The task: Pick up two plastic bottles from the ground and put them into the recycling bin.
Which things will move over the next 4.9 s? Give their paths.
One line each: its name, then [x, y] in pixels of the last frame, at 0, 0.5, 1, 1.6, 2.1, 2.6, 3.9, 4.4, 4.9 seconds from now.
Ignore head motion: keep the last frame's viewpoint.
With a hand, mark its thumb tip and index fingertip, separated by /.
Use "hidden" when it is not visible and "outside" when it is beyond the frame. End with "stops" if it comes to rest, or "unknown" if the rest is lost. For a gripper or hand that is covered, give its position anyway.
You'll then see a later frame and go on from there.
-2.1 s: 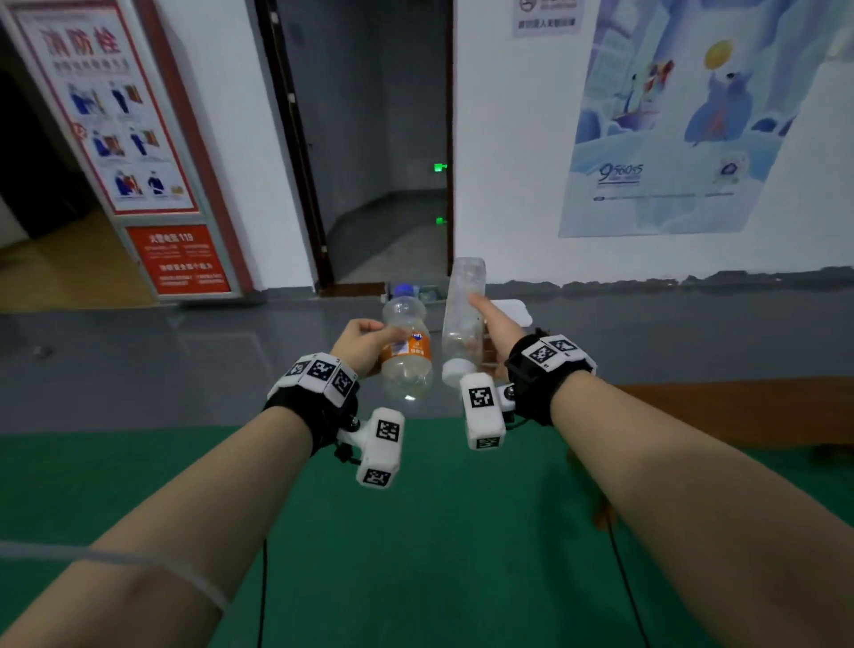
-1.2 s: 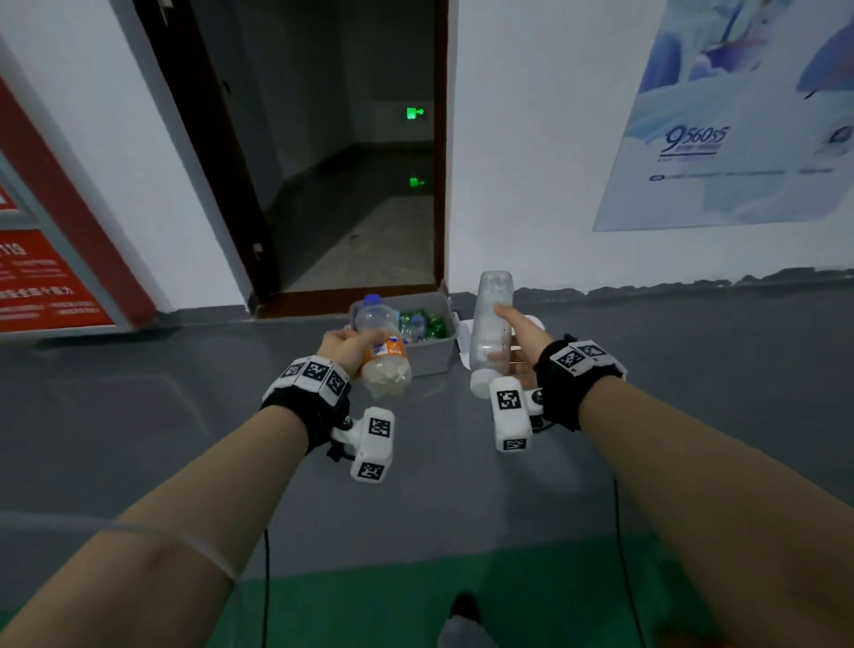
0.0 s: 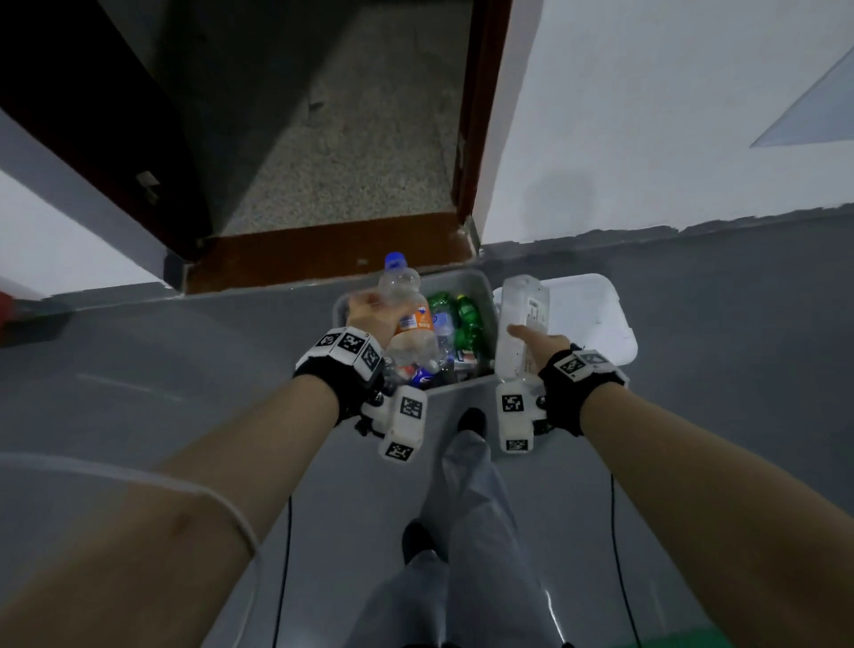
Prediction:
orange-label bottle with blue cap: [408, 318] [426, 273] [412, 289] [364, 303] [332, 285] [339, 277] hidden hidden hidden
clear bottle with white cap and white label: [520, 331] [487, 304] [464, 296] [448, 295] [448, 295] hidden hidden hidden hidden
left hand: [429, 299]/[402, 307] [434, 285]/[410, 280] [417, 292]/[396, 296] [369, 308]/[360, 324] [338, 292]/[332, 289] [501, 177]/[501, 174] unknown
right hand: [502, 321]/[527, 344] [475, 289]/[503, 300] [445, 290]/[448, 301] [376, 309]/[383, 314] [376, 304]/[382, 315] [537, 219]/[532, 217] unknown

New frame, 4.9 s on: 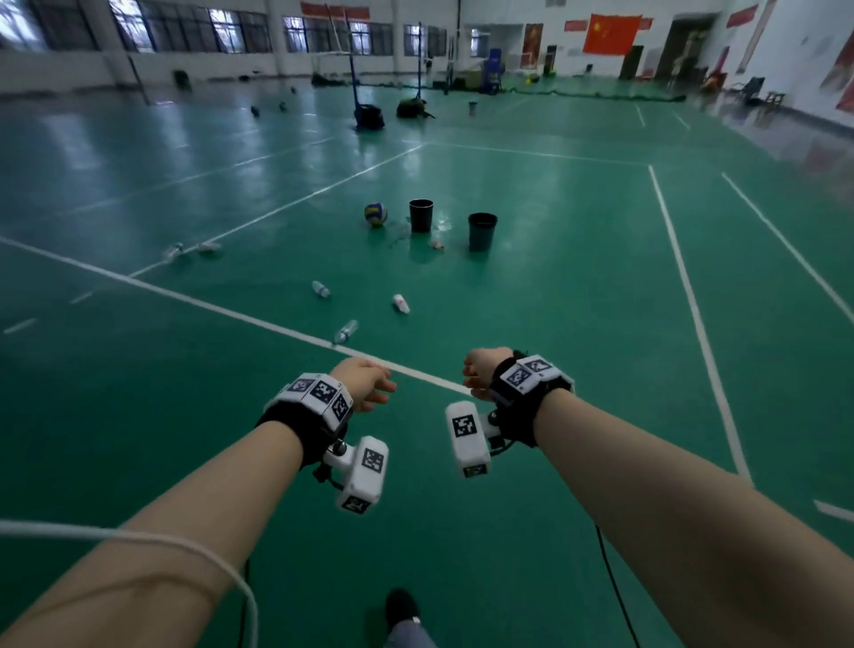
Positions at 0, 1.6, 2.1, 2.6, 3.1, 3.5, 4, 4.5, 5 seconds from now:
clear water bottle with green cap: [346, 331] [346, 331] [346, 331] [352, 328] [374, 300] [360, 297] [310, 239] [190, 165] [168, 247]
bottle with white and red label: [400, 303] [400, 303] [400, 303] [400, 303] [398, 303] [387, 293] [323, 237] [190, 160] [150, 203]
left hand: [383, 372]/[391, 373] [304, 246]/[307, 250] [330, 294]/[330, 297] [347, 323]/[348, 330] [371, 299]/[371, 300] [357, 294]/[357, 296] [311, 236]/[300, 237] [196, 163]/[165, 155] [185, 220]/[154, 229]
right hand: [462, 361]/[467, 361] [337, 244]/[337, 240] [361, 287]/[359, 285] [372, 297]/[370, 297] [393, 302]/[396, 304] [380, 293]/[388, 298] [320, 234]/[327, 240] [196, 160]/[202, 171] [168, 207]/[157, 239]

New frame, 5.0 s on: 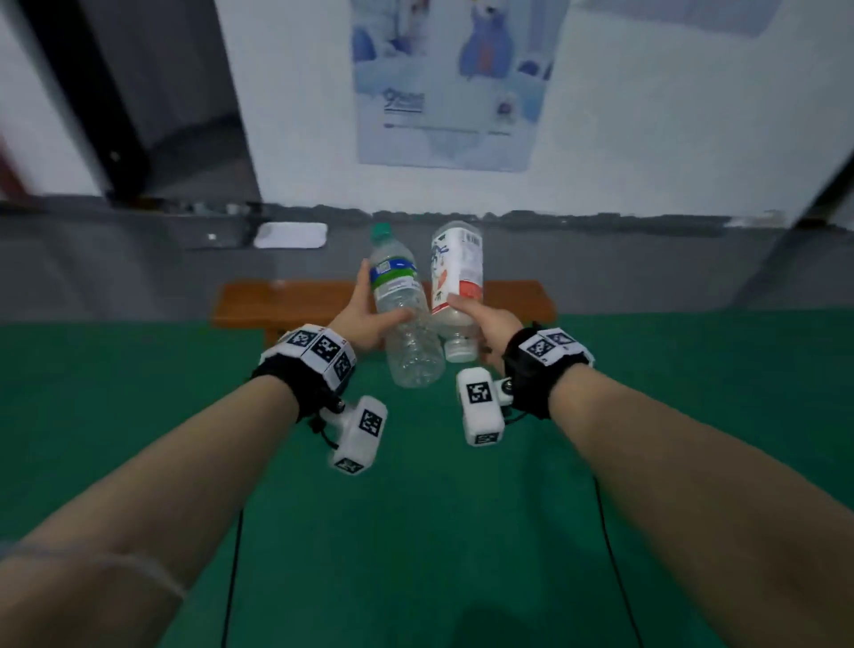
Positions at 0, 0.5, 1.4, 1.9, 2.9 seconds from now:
clear water bottle with green cap: [403, 309] [18, 236] outside [60, 109] [150, 143]
bottle with white and red label: [456, 287] [77, 212] outside [100, 103] [177, 152]
left hand: [414, 318]/[370, 261] [10, 228]/outside outside [52, 97]/[51, 106] [144, 136]/[142, 138]
right hand: [438, 300]/[448, 319] [46, 210]/[90, 240] outside [90, 99]/[103, 113] [164, 143]/[166, 153]

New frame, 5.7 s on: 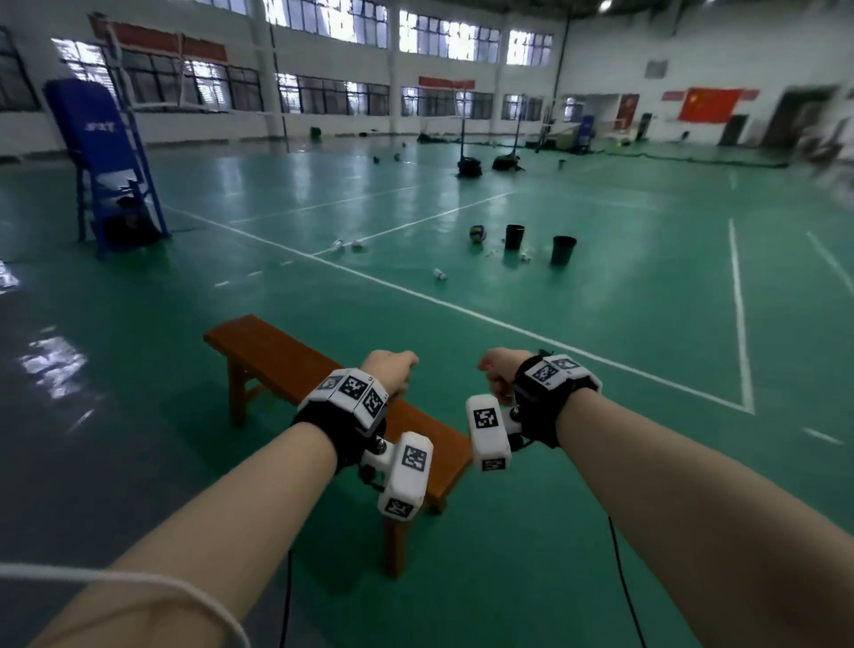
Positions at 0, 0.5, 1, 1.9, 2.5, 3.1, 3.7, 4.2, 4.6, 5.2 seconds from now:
clear water bottle with green cap: [439, 275] [439, 275] [439, 275] [439, 275] [439, 275] [439, 275] [439, 275] [439, 275] [439, 269] [468, 205]
left hand: [414, 357]/[408, 367] [530, 274]/[531, 272] [516, 231]/[520, 229] [498, 183]/[501, 182] [466, 191]/[468, 188] [449, 207]/[450, 205] [444, 228]/[444, 233] [434, 260]/[433, 265] [438, 267]/[439, 265] [470, 201]/[466, 206]
right hand: [479, 363]/[492, 363] [587, 294]/[590, 289] [565, 235]/[567, 232] [536, 183]/[537, 179] [497, 187]/[498, 183] [469, 207]/[470, 204] [457, 234]/[456, 233] [443, 264]/[444, 269] [437, 266]/[439, 270] [478, 208]/[477, 206]

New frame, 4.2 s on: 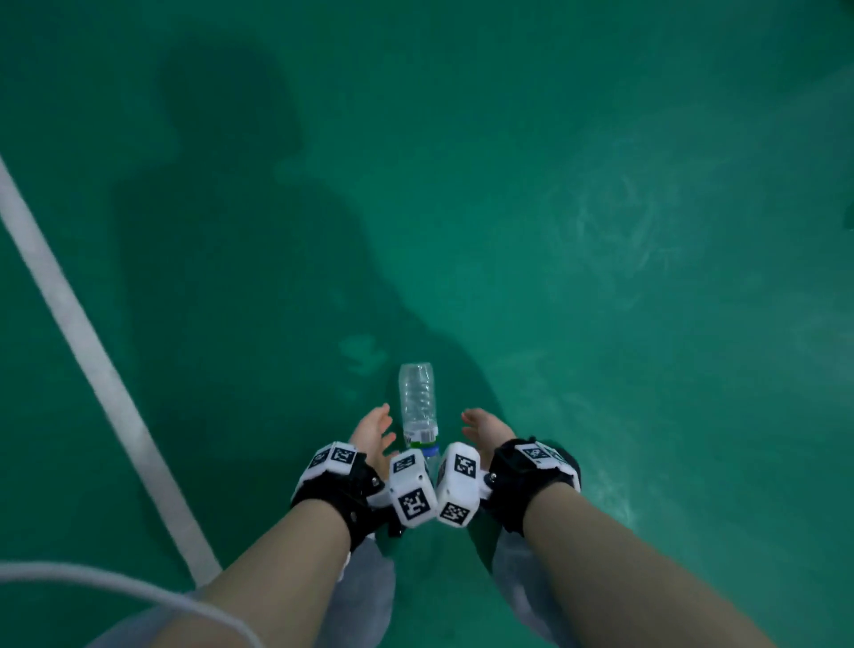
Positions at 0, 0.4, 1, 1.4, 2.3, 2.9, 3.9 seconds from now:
clear water bottle with green cap: [420, 417] [428, 404] hidden hidden outside outside hidden
left hand: [389, 407]/[384, 411] [424, 399]/[429, 403] unknown
right hand: [458, 417]/[457, 423] [422, 387]/[423, 409] unknown

